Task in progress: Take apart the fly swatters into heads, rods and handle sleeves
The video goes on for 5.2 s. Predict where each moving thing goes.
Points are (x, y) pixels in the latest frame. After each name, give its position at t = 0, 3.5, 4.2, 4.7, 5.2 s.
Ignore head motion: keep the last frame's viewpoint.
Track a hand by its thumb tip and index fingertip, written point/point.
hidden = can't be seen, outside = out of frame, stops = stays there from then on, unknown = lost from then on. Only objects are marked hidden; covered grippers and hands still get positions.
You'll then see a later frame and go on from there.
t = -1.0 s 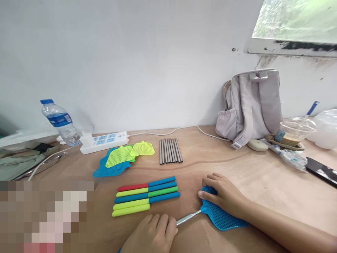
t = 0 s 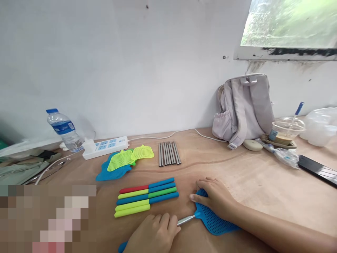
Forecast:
blue fly swatter head: (213, 217) (212, 148) stops
metal rod with blue handle: (182, 221) (247, 174) stops
yellow-green handle sleeve: (133, 211) (133, 211) (140, 210) (145, 210) (148, 217)
metal rod: hidden (176, 153) (178, 155) (188, 164) (198, 171)
right hand: (190, 196)/(199, 197) (185, 163)/(179, 163) (189, 165)/(183, 168) (193, 173)/(185, 170) (202, 178)/(193, 180)

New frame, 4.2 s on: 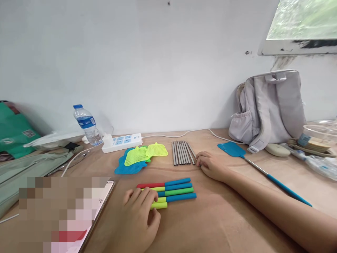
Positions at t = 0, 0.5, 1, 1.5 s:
yellow-green handle sleeve: (157, 206) (161, 206) (164, 214) (174, 235)
metal rod: (193, 154) (205, 164) (216, 172) (211, 221)
left hand: (151, 205)/(158, 205) (156, 209)/(164, 208) (156, 217)/(162, 219) (166, 235)/(169, 240)
right hand: (204, 165)/(199, 168) (209, 174)/(201, 170) (220, 180)/(210, 181) (215, 220)/(207, 224)

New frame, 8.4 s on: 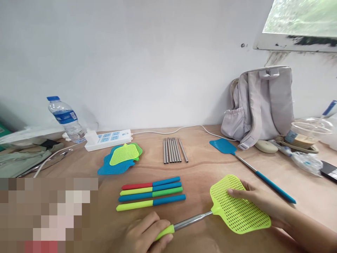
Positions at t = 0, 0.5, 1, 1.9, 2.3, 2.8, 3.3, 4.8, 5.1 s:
yellow-green fly swatter head: (238, 204) (236, 206) (233, 209) (230, 174) (199, 152) (227, 134) (227, 145) (222, 145) (216, 146)
yellow-green handle sleeve: hidden hidden (167, 235) (165, 223) outside (254, 205) (275, 182) hidden hidden
metal rod: (192, 220) (193, 222) (191, 224) (188, 202) (201, 203) (246, 150) (246, 161) (241, 158) (238, 156)
right hand: (226, 188)/(217, 183) (223, 192)/(218, 189) (219, 194)/(218, 192) (232, 170)/(224, 180) (200, 209)/(187, 202) (243, 155)/(245, 162) (242, 159)/(250, 166) (246, 164)/(247, 163) (244, 159)/(243, 159)

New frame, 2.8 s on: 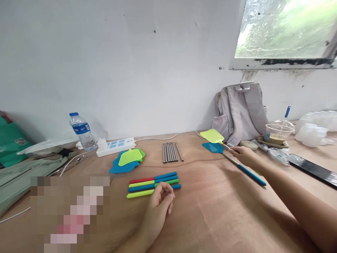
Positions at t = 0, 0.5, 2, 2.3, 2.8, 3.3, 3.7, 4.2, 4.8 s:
yellow-green fly swatter head: (212, 136) (214, 145) (211, 146) (207, 146) (210, 145) stops
yellow-green handle sleeve: (227, 182) (250, 171) hidden hidden (249, 166) stops
metal rod: (227, 147) (229, 156) (227, 155) (224, 154) (226, 154) stops
metal rod: (180, 151) (180, 151) (180, 151) (180, 151) (180, 151) (178, 151) (189, 158) (205, 163) (203, 180)
left hand: (175, 192)/(173, 194) (173, 194)/(171, 194) (170, 194)/(169, 195) (170, 194)/(168, 195) (169, 204)/(173, 208) (165, 200)/(170, 190) (164, 196)/(170, 193) (167, 194)/(172, 193) (169, 192)/(175, 190)
right hand: (226, 152)/(229, 158) (227, 156)/(235, 161) (232, 160)/(233, 159) (230, 156)/(230, 157) (214, 160)/(212, 158) (187, 162)/(181, 161) (193, 170)/(188, 171) (206, 173)/(198, 173) (195, 186)/(188, 185)

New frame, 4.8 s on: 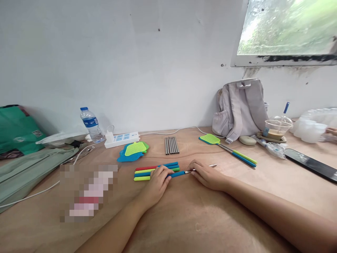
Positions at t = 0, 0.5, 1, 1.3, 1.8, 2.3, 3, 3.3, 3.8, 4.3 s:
metal rod: (201, 169) (202, 169) (203, 169) (206, 172) (210, 177) (203, 176) (197, 176) (194, 180) (194, 175) (192, 172)
blue handle sleeve: (177, 174) (176, 174) (176, 175) (179, 179) (189, 185) (183, 181) (182, 183) (172, 192) (174, 186) (173, 184)
left hand: (171, 177)/(175, 176) (170, 177)/(175, 176) (168, 177)/(174, 178) (171, 180)/(178, 181) (183, 190)/(190, 185) (175, 184)/(183, 181) (175, 183)/(182, 182) (144, 161)/(146, 166) (138, 161)/(140, 163) (138, 161)/(139, 159)
right hand: (194, 173)/(188, 173) (194, 172)/(185, 170) (193, 174)/(185, 172) (192, 180)/(185, 177) (193, 193)/(187, 182) (193, 185)/(185, 179) (194, 180)/(191, 174) (194, 181)/(189, 174) (197, 176)/(193, 172) (196, 174)/(192, 171)

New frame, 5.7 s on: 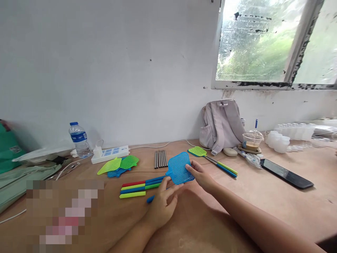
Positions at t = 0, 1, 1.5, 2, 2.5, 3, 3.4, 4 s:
blue handle sleeve: (152, 199) (164, 193) (166, 191) stops
blue fly swatter head: (180, 168) (201, 171) stops
left hand: (174, 194)/(183, 184) (163, 194)/(166, 195) (162, 193)/(167, 195) (162, 192)/(167, 195) (163, 192)/(166, 195) (164, 194)/(169, 191) (163, 193)/(168, 193) (163, 191)/(167, 191)
right hand: (186, 164)/(186, 167) (205, 168)/(204, 168) (206, 168)/(204, 169) (205, 168)/(204, 169) (204, 167)/(203, 168) stops

